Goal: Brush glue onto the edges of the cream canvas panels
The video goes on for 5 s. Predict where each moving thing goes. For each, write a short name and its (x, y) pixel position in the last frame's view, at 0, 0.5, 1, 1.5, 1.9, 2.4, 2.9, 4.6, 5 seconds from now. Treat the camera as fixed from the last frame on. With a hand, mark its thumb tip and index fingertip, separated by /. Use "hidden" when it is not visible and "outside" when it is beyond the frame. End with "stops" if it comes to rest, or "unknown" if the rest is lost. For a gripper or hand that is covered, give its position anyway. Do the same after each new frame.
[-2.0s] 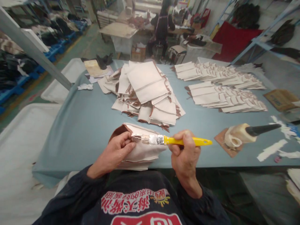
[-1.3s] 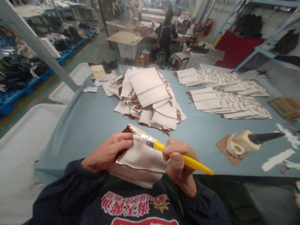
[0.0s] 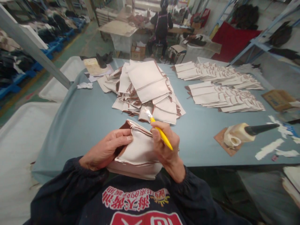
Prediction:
yellow-handled glue brush: (158, 129) (167, 125) (178, 161) (171, 166) (172, 152) (179, 143) (179, 143) (182, 148) (174, 165)
cream canvas panel with brown lining: (138, 150) (146, 146) (134, 155) (140, 143) (135, 151) (151, 153) (156, 163) (147, 158) (145, 152)
left hand: (139, 139)/(148, 132) (136, 156)/(138, 161) (140, 162)/(140, 169) (136, 158)/(139, 166) (135, 154)/(138, 163) (147, 145)/(142, 148) (149, 151)/(153, 147) (139, 161)/(144, 161) (137, 158)/(142, 163)
right hand: (155, 133)/(150, 129) (165, 123)/(160, 122) (183, 156)/(171, 163) (180, 157)/(167, 165) (173, 148)/(163, 156) (189, 134)/(182, 144) (182, 143)/(173, 146) (184, 143)/(175, 147) (181, 157)/(170, 164)

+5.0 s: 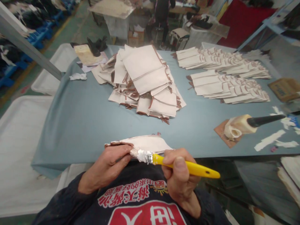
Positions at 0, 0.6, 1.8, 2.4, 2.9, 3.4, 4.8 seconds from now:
yellow-handled glue brush: (170, 162) (177, 144) (183, 149) (165, 125) (151, 128) (135, 126) (182, 125)
cream canvas panel with brown lining: (140, 147) (141, 146) (156, 158) (109, 151) (71, 140) (64, 124) (68, 137)
left hand: (131, 154)/(137, 158) (138, 142)/(140, 146) (148, 147)/(152, 143) (73, 154)/(82, 145) (29, 132)/(35, 125) (24, 148)/(29, 142) (115, 103)/(114, 102)
right hand: (177, 154)/(165, 161) (190, 137)/(176, 146) (184, 145)/(175, 149) (168, 117)/(164, 122) (149, 124)/(152, 130) (135, 120)/(134, 127) (191, 118)/(181, 124)

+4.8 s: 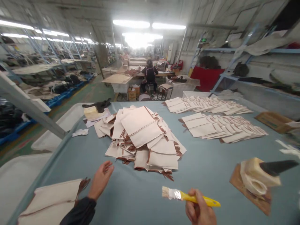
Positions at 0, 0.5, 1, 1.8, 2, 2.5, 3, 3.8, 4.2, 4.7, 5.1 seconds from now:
yellow-handled glue brush: (190, 198) (208, 197) (226, 197) (182, 204) (174, 212) outside outside outside outside outside outside
cream canvas panel with brown lining: (142, 126) (141, 125) (141, 121) (127, 176) (121, 198) outside outside outside outside outside (131, 213)
left hand: (113, 164)/(112, 162) (152, 126)/(158, 120) (142, 137)/(141, 139) unknown

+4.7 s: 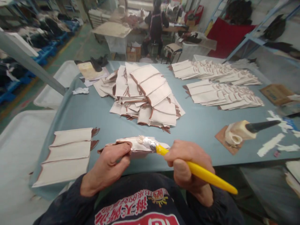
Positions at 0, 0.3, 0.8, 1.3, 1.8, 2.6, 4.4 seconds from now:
yellow-handled glue brush: (178, 161) (150, 176) (158, 168) (178, 146) (161, 151) (167, 138) (174, 130)
cream canvas panel with brown lining: (137, 147) (140, 138) (138, 136) (143, 145) (147, 160) (140, 155) hidden
left hand: (127, 152)/(129, 164) (129, 151)/(134, 160) (127, 150)/(131, 159) (130, 144)/(134, 146) (137, 156)/(143, 155) (130, 164)/(130, 177) unknown
right hand: (175, 160)/(165, 162) (142, 194)/(146, 189) (150, 189)/(146, 185) (184, 141)/(175, 150) (156, 153)/(155, 160) (166, 138)/(160, 138) (175, 120)/(165, 133)

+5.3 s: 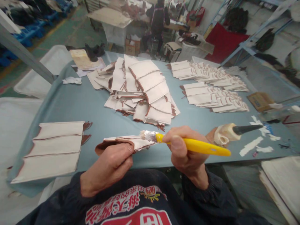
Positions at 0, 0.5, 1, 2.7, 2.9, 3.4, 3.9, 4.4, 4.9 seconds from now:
yellow-handled glue brush: (178, 142) (158, 170) hidden (153, 138) (160, 140) (163, 153) (169, 158) (205, 159) (168, 189)
cream canvas panel with brown lining: (129, 144) (137, 133) (131, 133) (126, 149) (127, 147) (136, 158) (138, 159) (136, 142) (133, 137)
left hand: (130, 153)/(129, 166) (129, 149)/(132, 155) (128, 146)/(133, 151) (124, 153)/(121, 157) (126, 155)/(128, 146) (136, 154)/(139, 160) (137, 159)/(131, 167) (132, 159)/(134, 166) (127, 158)/(131, 158)
right hand: (167, 136)/(160, 142) (153, 173)/(148, 174) unknown

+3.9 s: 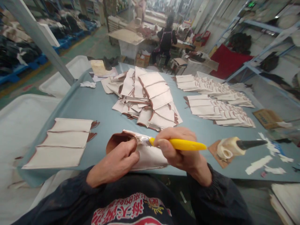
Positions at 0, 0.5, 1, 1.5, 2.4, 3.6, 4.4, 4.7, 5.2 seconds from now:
yellow-handled glue brush: (166, 143) (195, 146) (164, 173) (171, 165) (158, 126) (191, 149) (168, 128) (176, 131) (161, 147)
cream canvas panel with brown lining: (141, 151) (140, 138) (137, 134) (134, 136) (140, 144) (150, 142) (146, 142) (147, 138) (136, 125)
left hand: (140, 151)/(134, 157) (135, 152)/(135, 159) (130, 153)/(133, 154) (134, 150)/(137, 152) (137, 158)/(141, 165) (151, 135)/(147, 143) (147, 137)/(147, 143) (144, 133)/(146, 137) (138, 137)/(140, 140)
right hand: (158, 138)/(155, 148) (199, 138)/(184, 145) (162, 166)/(155, 171) (167, 159)/(159, 161) (156, 124)/(152, 123) (186, 142)/(176, 145) (165, 123)/(158, 128) (177, 127)/(172, 129) (154, 142)/(149, 145)

